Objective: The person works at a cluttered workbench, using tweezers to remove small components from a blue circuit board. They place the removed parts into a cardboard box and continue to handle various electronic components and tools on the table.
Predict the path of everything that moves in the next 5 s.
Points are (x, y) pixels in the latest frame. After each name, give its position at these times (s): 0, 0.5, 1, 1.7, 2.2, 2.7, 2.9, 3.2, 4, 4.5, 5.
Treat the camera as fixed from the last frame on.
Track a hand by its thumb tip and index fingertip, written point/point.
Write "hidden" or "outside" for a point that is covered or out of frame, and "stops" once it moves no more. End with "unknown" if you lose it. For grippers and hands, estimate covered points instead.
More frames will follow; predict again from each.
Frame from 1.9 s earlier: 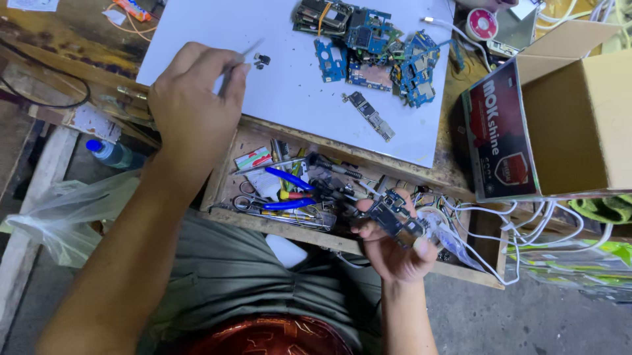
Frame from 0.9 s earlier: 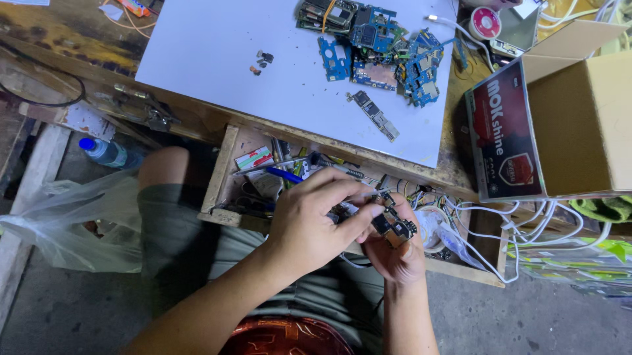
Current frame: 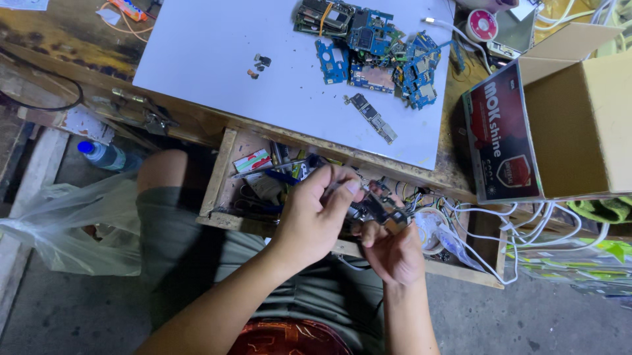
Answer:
metal tweezers: (341, 187) (229, 30) (187, 29) (212, 30) (203, 29) (206, 27) (202, 27) (237, 89) (323, 247) (267, 138) (199, 6)
black circuit board: (380, 209) (399, 211) (599, 168) hidden hidden hidden hidden hidden hidden hidden hidden
blue circuit board with long thin arm: (419, 73) (419, 73) (419, 73) (419, 73) (412, 60) (473, 56) (471, 124) (374, 210) (367, 261) (363, 296) (626, 57)
left hand: (354, 185)/(356, 185) (232, 64)/(227, 53) (214, 52)/(204, 46) (223, 48)/(211, 50) (212, 46)/(198, 52) (218, 45)/(203, 53) (216, 49)/(202, 53) (299, 183)/(282, 181) (355, 273)/(352, 257) (330, 238)/(334, 241) (212, 33)/(204, 29)
right hand: (413, 234)/(379, 188) (408, 227)/(390, 187) (560, 194)/outside (564, 82)/(591, 43) (404, 101)/(440, 57) (452, 104)/(493, 74) (466, 172)/(496, 152) (419, 243)/(414, 217) (382, 272)/(390, 256) (394, 296)/(400, 283) outside

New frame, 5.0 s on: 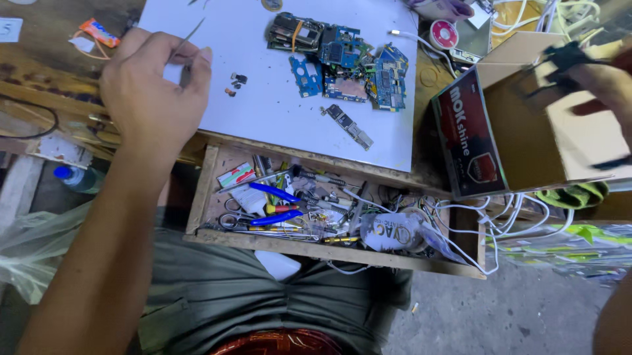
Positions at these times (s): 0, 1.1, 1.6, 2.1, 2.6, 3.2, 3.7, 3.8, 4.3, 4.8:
metal tweezers: (186, 39) (184, 49) (188, 47) (187, 50) (187, 47) (190, 50) (191, 57) (191, 57) (237, 132) (277, 199)
blue circuit board with gray chips: (389, 84) (392, 86) (428, 63) (404, 107) (539, 112) hidden hidden hidden hidden hidden
large blue rectangular circuit board: hidden (385, 64) (385, 64) (385, 64) (385, 64) (385, 64) (385, 69) (401, 71) (355, 220) (313, 214)
left hand: (199, 63)/(191, 59) (188, 62)/(181, 70) (190, 58)/(182, 67) (190, 60)/(182, 69) (189, 59)/(182, 68) (193, 59)/(186, 68) (193, 66)/(186, 73) (192, 67)/(186, 71) (241, 125)/(219, 113) (308, 206)/(310, 206)
right hand: (570, 77)/(587, 57) (377, 106)/(410, 73) (416, 111)/(462, 64) (409, 147)/(487, 99) (540, 132)/(584, 105) (392, 133)/(406, 84) (413, 105)/(410, 66) (431, 94)/(433, 56) (404, 184)/(416, 145) (340, 236)/(341, 194)

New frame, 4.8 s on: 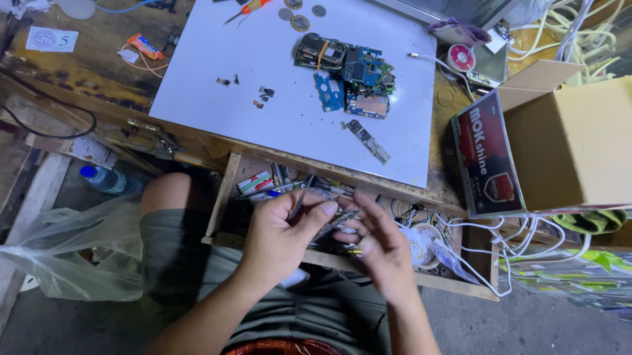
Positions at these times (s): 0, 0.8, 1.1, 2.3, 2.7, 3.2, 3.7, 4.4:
metal tweezers: (299, 201) (340, 229) (343, 230) (236, 87) (292, 154) (360, 235) (364, 232) hidden
large blue rectangular circuit board: (339, 217) (345, 235) (350, 237) (351, 253) (353, 262) (351, 270) (357, 267) (368, 253)
left hand: (330, 210)/(331, 210) (357, 244)/(351, 227) (353, 231)/(345, 223) (240, 96)/(235, 73) (349, 226)/(352, 204) (356, 236)/(360, 222) (359, 238)/(364, 217) (314, 181)/(316, 175)
right hand: (359, 241)/(360, 200) (343, 271)/(348, 200) (344, 272)/(344, 203) (372, 267)/(344, 207) (383, 262)/(342, 234) (384, 263)/(340, 247) (387, 259)/(351, 234) (398, 256)/(352, 217)

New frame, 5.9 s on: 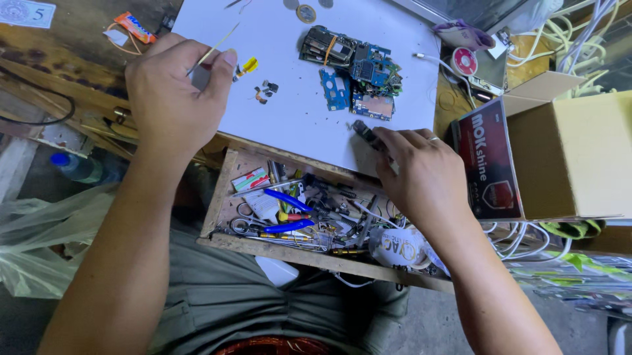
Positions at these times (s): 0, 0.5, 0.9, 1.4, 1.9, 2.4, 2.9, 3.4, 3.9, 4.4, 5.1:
metal tweezers: (209, 52) (216, 49) (221, 49) (233, 48) (231, 55) stops
narrow gray logic board: (370, 137) (418, 139) hidden hidden hidden hidden hidden hidden hidden hidden hidden
blue circuit board with dark square slot: (370, 65) (370, 65) (370, 65) (377, 60) (398, 70) (573, 146) hidden hidden hidden hidden hidden
green circuit board: hidden hidden hidden hidden (373, 66) (373, 66) (373, 66) (371, 66) (380, 62) (384, 50) (378, 58)
right hand: (382, 160)/(383, 131) (434, 169)/(446, 134) (517, 145)/(566, 114) (362, 89)/(389, 30) (376, 99)/(429, 41) (536, 163)/(563, 157) (488, 154)/(541, 115) (368, 107)/(372, 45) (382, 91)/(392, 43) (386, 86)/(401, 28) (368, 126)/(389, 99)

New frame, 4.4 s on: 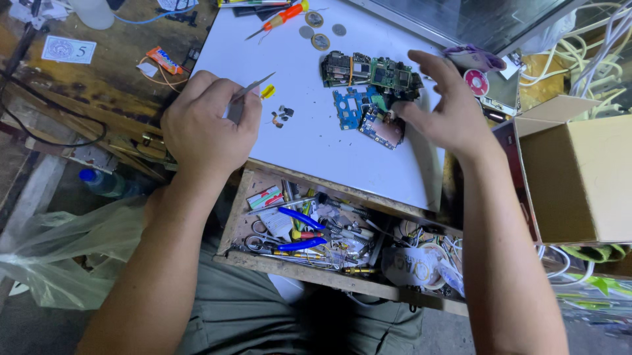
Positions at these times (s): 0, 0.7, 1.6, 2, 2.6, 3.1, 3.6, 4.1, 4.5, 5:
green circuit board: (394, 77) (389, 89) stops
rubber-banded bundle of circuit boards: (348, 70) (345, 84) stops
blue circuit board with copper shield: (382, 127) (379, 128) (355, 229) (350, 228) (339, 245) (320, 245) (326, 246) (327, 264) (362, 261) (386, 258)
left hand: (251, 93)/(240, 97) (249, 91)/(240, 96) (302, 230)/(299, 223) (312, 227)/(304, 217) (321, 256)/(326, 242) (312, 239)/(312, 215) (318, 254)/(320, 247) (316, 263)/(320, 261) (308, 222)/(308, 219) (286, 157)/(283, 144)
right hand: (396, 110)/(410, 57) (379, 148)/(399, 123) (360, 240)/(363, 222) (356, 241)/(359, 221) (343, 262)/(351, 235) (315, 274)/(339, 224) (314, 269)/(348, 223) (309, 284)/(343, 235) (353, 289)/(371, 224) (418, 280)/(374, 235)

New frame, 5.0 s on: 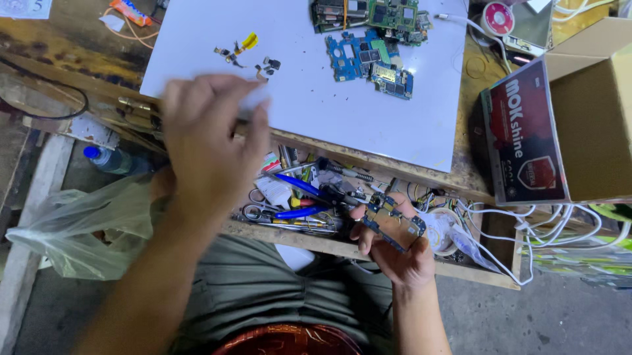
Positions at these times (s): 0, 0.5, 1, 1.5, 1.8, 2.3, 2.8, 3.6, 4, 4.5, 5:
blue circuit board with copper shield: (393, 222) (381, 226) (402, 228) (614, 186) (572, 121) hidden hidden hidden hidden hidden hidden
small blue circuit board with silver shield: (391, 81) (391, 81) (391, 81) (391, 81) (391, 81) (428, 33) (424, 51) (419, 56) (393, 79) (429, 54) (410, 58)
left hand: (271, 110)/(265, 94) (363, 208)/(354, 199) (347, 204)/(350, 207) (261, 79)/(255, 61) (366, 96)/(364, 61) (389, 51)/(389, 18) (392, 69)/(383, 44) (397, 53)/(393, 54) (389, 45)/(392, 52) (274, 53)/(270, 29) (373, 62)/(371, 56)
right hand: (429, 246)/(381, 198) (405, 257)/(371, 203) (441, 254)/(379, 203) (570, 199)/(566, 179) (555, 149)/(608, 114) (463, 132)/(490, 84) (409, 74)/(401, 67) (372, 87)/(440, 22) (386, 91)/(446, 19) (464, 55)/(423, 43) (407, 69)/(389, 59)

